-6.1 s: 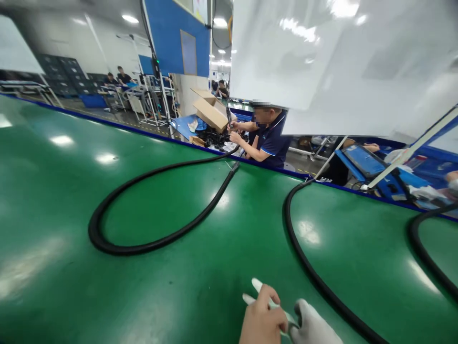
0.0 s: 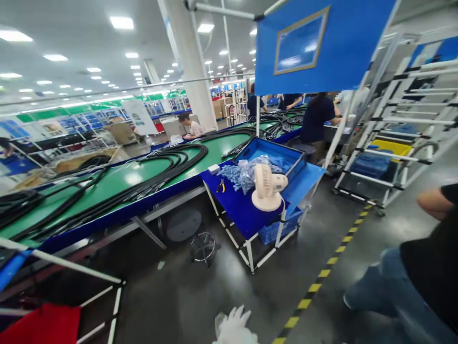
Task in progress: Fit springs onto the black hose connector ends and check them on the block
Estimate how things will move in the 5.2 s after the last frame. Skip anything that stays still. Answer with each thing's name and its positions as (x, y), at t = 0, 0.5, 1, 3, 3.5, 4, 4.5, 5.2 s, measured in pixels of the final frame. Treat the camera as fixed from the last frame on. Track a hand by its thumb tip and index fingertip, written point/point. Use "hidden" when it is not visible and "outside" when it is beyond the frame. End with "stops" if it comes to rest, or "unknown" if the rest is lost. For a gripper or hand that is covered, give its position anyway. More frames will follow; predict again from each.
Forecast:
yellow and black pliers: (221, 185) (221, 185) (221, 185) (221, 185) (221, 185) (218, 184) (200, 170) (201, 173)

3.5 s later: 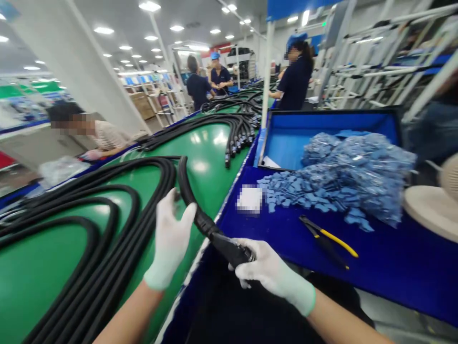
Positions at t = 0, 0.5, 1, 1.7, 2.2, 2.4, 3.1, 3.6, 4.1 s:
black corrugated hose with connector: (189, 196) (200, 219) (202, 204) (203, 207) (207, 210) (208, 210) (207, 211) (207, 218) (209, 211)
yellow and black pliers: (326, 239) (314, 230) (275, 227) (268, 231) (274, 229) (272, 231) (323, 237) stops
left hand: (199, 211)/(196, 199) (249, 235)/(251, 231) (252, 216)/(253, 210) (257, 215)/(257, 204) (266, 208)/(269, 196) (264, 208)/(268, 200) (268, 226)/(272, 213) (269, 235)/(280, 235) (263, 236)/(264, 226)
right hand: (236, 279)/(223, 253) (329, 242)/(329, 240) (279, 248)/(263, 230) (276, 248)/(271, 245) (274, 242)/(271, 230) (269, 237)/(273, 237) (279, 250)/(277, 231) (277, 252)/(274, 221) (278, 242)/(281, 226)

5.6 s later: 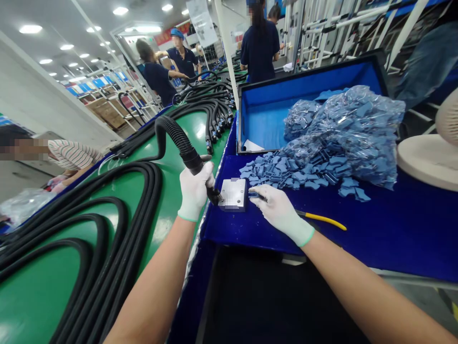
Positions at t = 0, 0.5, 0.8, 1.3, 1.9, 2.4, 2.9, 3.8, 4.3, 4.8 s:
black corrugated hose with connector: (179, 139) (196, 134) (199, 134) (181, 191) stops
black corrugated hose with connector: hidden hidden hidden (124, 276) (33, 246) (167, 259) (161, 245) (160, 231) (172, 230) (165, 233)
yellow and black pliers: (318, 219) (318, 219) (318, 219) (318, 219) (318, 219) (318, 219) (275, 229) (258, 237) (259, 224) (305, 216)
small blue plastic clip: (253, 195) (226, 187) (219, 185) (177, 252) stops
left hand: (213, 162)/(210, 158) (220, 166)/(218, 161) (222, 165)/(220, 159) (149, 266)/(144, 259) (48, 266)/(80, 251) (224, 276)/(234, 272) (228, 225)/(229, 217) (233, 209)/(245, 201) (248, 206)/(249, 195) (243, 205)/(248, 190)
right hand: (253, 198)/(248, 192) (227, 192)/(235, 196) (216, 191)/(225, 193) (238, 224)/(240, 229) outside/(145, 302) (267, 300)/(269, 281) (291, 240)/(277, 240) (269, 246)/(267, 246) (263, 235)/(261, 234) (274, 258)/(271, 227)

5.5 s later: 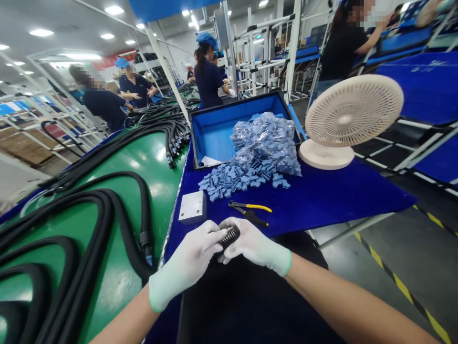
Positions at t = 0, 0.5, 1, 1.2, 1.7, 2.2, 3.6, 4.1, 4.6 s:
black corrugated hose with connector: (140, 263) (136, 232) (67, 173) (114, 160) (132, 161) (104, 170) (119, 278) stops
black corrugated hose with connector: hidden hidden hidden hidden hidden hidden (69, 273) (106, 248) (136, 227)
yellow and black pliers: (248, 211) (248, 211) (248, 211) (248, 211) (248, 211) (248, 211) (248, 211) (240, 204) (239, 205)
small blue plastic clip: hidden hidden hidden (209, 193) (186, 199) (164, 208) outside hidden hidden
left hand: (217, 243)/(229, 244) (209, 243)/(212, 247) (150, 192)/(149, 187) (165, 181)/(164, 177) (172, 184)/(173, 181) (154, 190)/(155, 187) (91, 285)/(81, 271) unknown
right hand: (225, 259)/(220, 232) (223, 246)/(224, 223) (212, 200)/(213, 200) (213, 195)/(210, 191) (186, 204)/(182, 205) (176, 220)/(181, 206) outside/(157, 322) (242, 229)/(246, 214) (240, 223)/(236, 220)

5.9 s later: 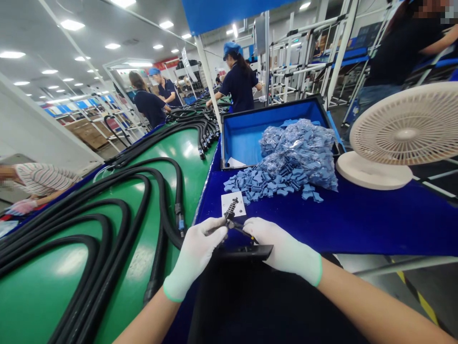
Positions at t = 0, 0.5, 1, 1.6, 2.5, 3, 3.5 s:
black corrugated hose with connector: (170, 232) (176, 229) (177, 228) (182, 241) (184, 243) (165, 217) (180, 147)
yellow and black pliers: (243, 231) (246, 224) (265, 221) (288, 218) stops
left hand: (226, 223)/(228, 218) (235, 206)/(237, 199) (235, 204)/(238, 198) (246, 242)/(257, 241) (252, 243)/(251, 210) (207, 226)/(209, 220) (215, 175)/(213, 171)
right hand: (251, 242)/(245, 244) (254, 235)/(254, 234) (268, 238)/(265, 219) (255, 257)/(248, 216) (261, 254)/(255, 230) (249, 248)/(243, 235) (250, 198)/(247, 191)

